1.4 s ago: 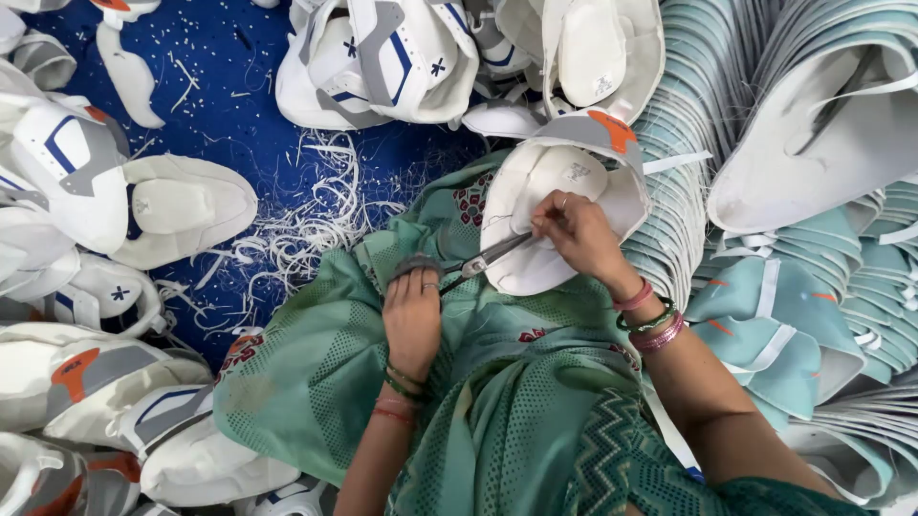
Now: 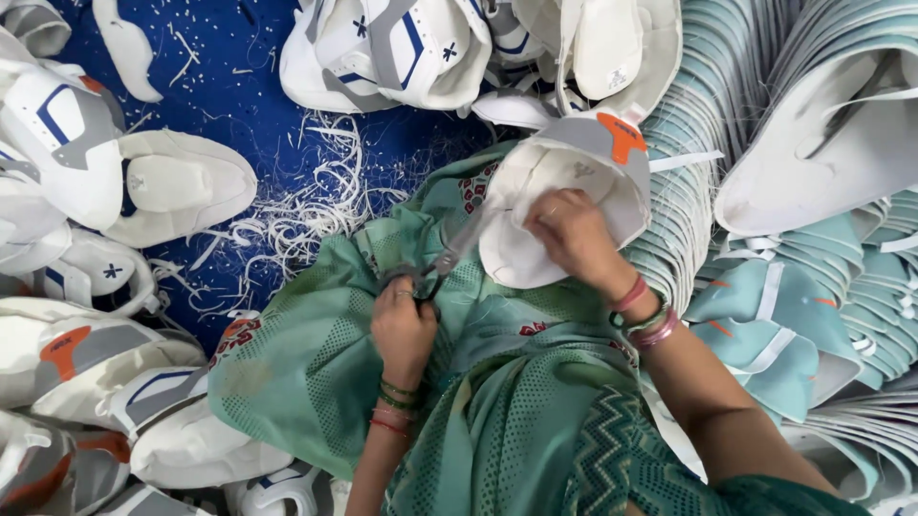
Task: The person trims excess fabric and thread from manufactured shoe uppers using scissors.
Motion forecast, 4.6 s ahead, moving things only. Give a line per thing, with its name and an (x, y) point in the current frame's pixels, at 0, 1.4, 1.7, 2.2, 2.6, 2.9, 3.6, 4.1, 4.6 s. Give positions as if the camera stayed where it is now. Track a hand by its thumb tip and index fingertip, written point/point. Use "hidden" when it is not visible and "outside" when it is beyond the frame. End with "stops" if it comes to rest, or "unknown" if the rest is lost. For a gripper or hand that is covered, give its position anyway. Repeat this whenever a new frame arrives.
metal scissors: (445, 262) (420, 254) (424, 256) (430, 248) (411, 242) (418, 240) (408, 212) (392, 120) (176, 170)
white shoe upper with orange heel: (567, 198) (568, 192) (558, 192) (561, 196) (564, 194) (561, 194) (564, 194) (525, 164) (389, 170)
left hand: (421, 300)/(407, 277) (404, 297)/(391, 276) (405, 298)/(390, 275) (386, 276)/(381, 252) (386, 277)/(378, 259) (402, 281)/(389, 260) (418, 254)/(399, 232) (459, 162)/(439, 161) (303, 184)/(282, 192)
right hand: (532, 230)/(531, 221) (525, 341)/(537, 346) (490, 225)/(481, 219) (518, 218)/(507, 210) (519, 209)/(509, 200) (487, 242)/(485, 235) (524, 223)/(525, 218) (606, 240)/(606, 212) (511, 252)/(510, 192)

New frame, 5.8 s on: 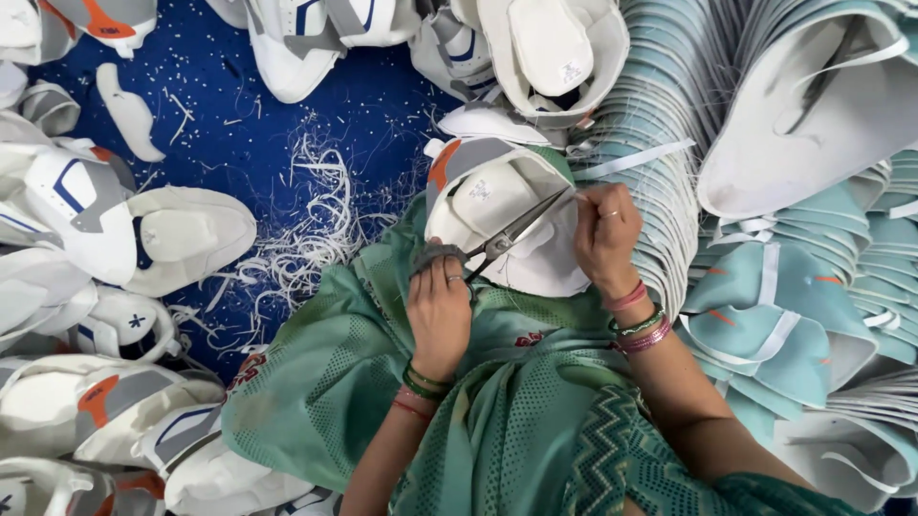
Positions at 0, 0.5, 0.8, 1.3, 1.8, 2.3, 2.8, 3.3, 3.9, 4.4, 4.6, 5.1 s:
metal scissors: (496, 245) (487, 243) (412, 269) (327, 269) (369, 311) (385, 324) (435, 338) (437, 329) (429, 331) (409, 327) (415, 320) (411, 327)
white shoe upper with orange heel: (509, 215) (501, 212) (497, 194) (438, 223) (425, 208) (446, 168) (428, 176) (423, 173) (429, 176) (427, 182) (430, 177) (414, 197)
left hand: (455, 278)/(450, 256) (447, 283)/(441, 261) (425, 301)/(407, 282) (407, 300)/(389, 290) (364, 362)/(351, 349) (419, 372)/(414, 348) (456, 403)/(456, 362) (465, 406)/(466, 361) (454, 419)/(451, 362) (435, 406)/(419, 352) (433, 403)/(423, 358) (432, 409)/(412, 373)
right hand: (585, 194)/(587, 198) (616, 174)/(609, 162) (547, 218)/(545, 205) (516, 216)/(468, 204) (507, 204)/(435, 190) (463, 212)/(457, 185) (454, 245)/(455, 218) (448, 255)/(448, 224) (454, 263)/(450, 233) (451, 279)/(439, 246) (457, 277)/(444, 240) (448, 235)/(437, 205)

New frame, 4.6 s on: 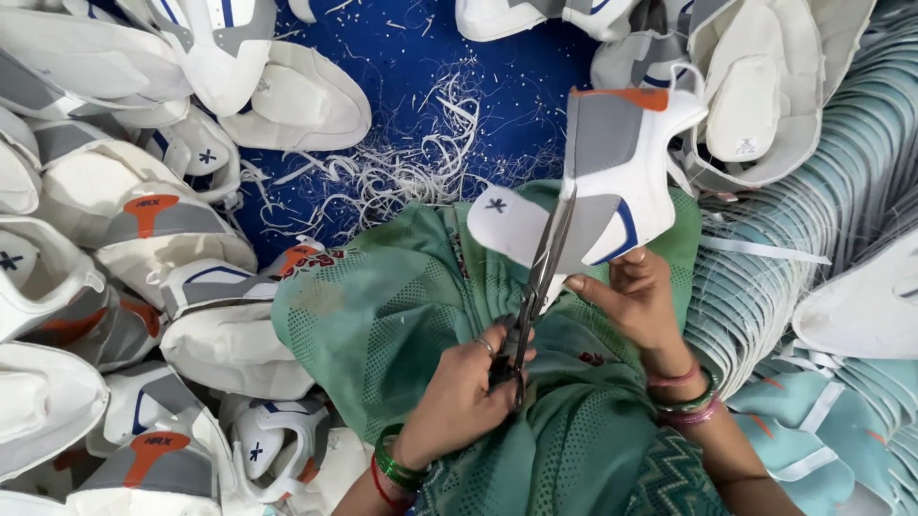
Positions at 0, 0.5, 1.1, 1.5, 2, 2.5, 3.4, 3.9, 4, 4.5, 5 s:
metal scissors: (532, 298) (534, 303) (534, 310) (532, 309) (490, 310) (524, 319) (494, 318) (491, 308) (478, 309) (385, 254) outside
white shoe upper with orange heel: (610, 179) (588, 189) (574, 207) (604, 199) (591, 152) (629, 160) (564, 191) (560, 191) (563, 193) (579, 219) outside
left hand: (515, 380)/(521, 336) (520, 386)/(513, 344) (507, 394)/(488, 333) (502, 381)/(495, 357) (481, 379)/(488, 331) (491, 388)/(496, 347) (492, 412)/(520, 364) (499, 400)/(515, 370) (495, 395)/(507, 364) (449, 329)/(426, 288) (4, 391)/outside
right hand: (582, 280)/(593, 241) (607, 239)/(608, 208) (613, 263)/(617, 207) (598, 265)/(617, 211) (628, 257)/(610, 217) (589, 286)/(586, 266) (568, 326)/(550, 301) (566, 328)/(548, 303) (573, 328)/(557, 307) (675, 398)/(656, 366) (592, 256)/(584, 240)

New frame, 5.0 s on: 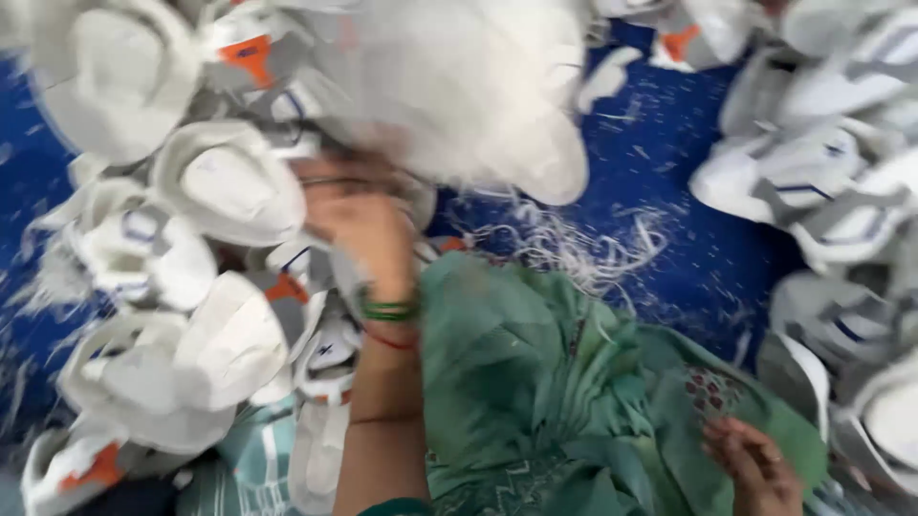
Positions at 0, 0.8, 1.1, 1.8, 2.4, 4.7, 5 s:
metal scissors: (337, 175) (643, 354) (633, 381) (667, 386) (754, 452) (822, 378) (712, 339)
white shoe upper with orange heel: (878, 416) outside outside (831, 464) outside hidden outside
left hand: (364, 188)/(345, 171) (619, 396)/(635, 381) (621, 430)/(631, 414) (651, 445)/(665, 418) (690, 498)/(736, 507) (826, 441)/(836, 431) (713, 391)/(718, 377)
right hand: (736, 442)/(735, 424) (909, 434)/(911, 429) outside outside/(763, 477) outside unknown

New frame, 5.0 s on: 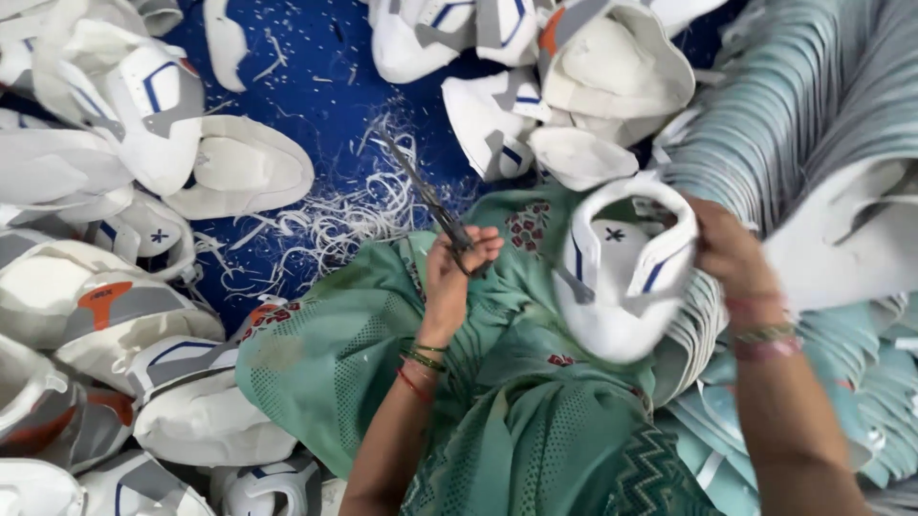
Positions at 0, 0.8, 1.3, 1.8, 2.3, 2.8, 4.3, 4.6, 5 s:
metal scissors: (442, 215) (487, 279) (484, 270) (502, 286) (501, 269) (482, 271) (488, 276) stops
white shoe upper with orange heel: (625, 268) (604, 230) (611, 213) (599, 221) (607, 222) (604, 229) (609, 224) (603, 226) (620, 217)
left hand: (478, 249)/(474, 234) (440, 289)/(447, 260) (443, 283)/(448, 265) (453, 295)/(464, 261) (464, 289)/(472, 267) (525, 316)/(502, 280) (443, 297)/(444, 267) (451, 289)/(453, 266) (453, 307)/(450, 275)
right hand: (682, 244)/(674, 206) (591, 286)/(586, 275) (638, 302)/(634, 298) (608, 273)/(609, 266) (645, 311)/(621, 322) (646, 257)/(648, 205) (577, 268)/(577, 260) (578, 263)/(580, 260) (612, 277)/(600, 261)

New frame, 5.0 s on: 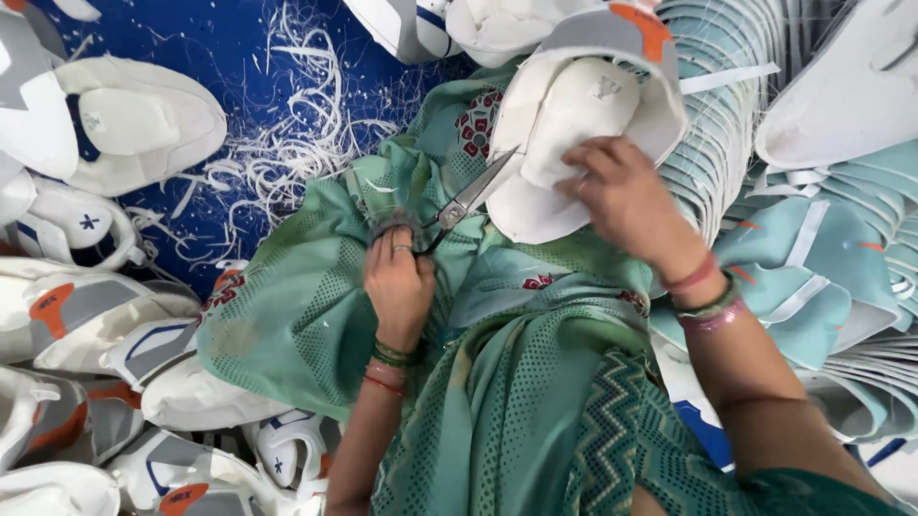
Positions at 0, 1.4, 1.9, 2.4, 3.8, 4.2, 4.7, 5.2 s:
metal scissors: (452, 214) (451, 134) (233, 92) outside (229, 297) (145, 280) (202, 274) (223, 281)
white shoe upper with orange heel: (585, 122) (546, 158) (414, 75) (87, 251) (441, 163) (438, 222) (406, 199) (401, 224)
left hand: (416, 260)/(405, 226) (484, 184)/(448, 166) (325, 92)/(295, 96) (26, 347)/(12, 369) (325, 312)/(311, 303) (238, 328)/(267, 281) (310, 316)/(303, 293) (335, 312)/(325, 291)
right hand: (583, 199)/(566, 185) (531, 225)/(510, 192) (547, 224)/(526, 193) (426, 321)/(401, 310) (543, 122)/(432, 145) (468, 302)/(426, 238) (525, 138)/(474, 128) (496, 175)/(477, 145)

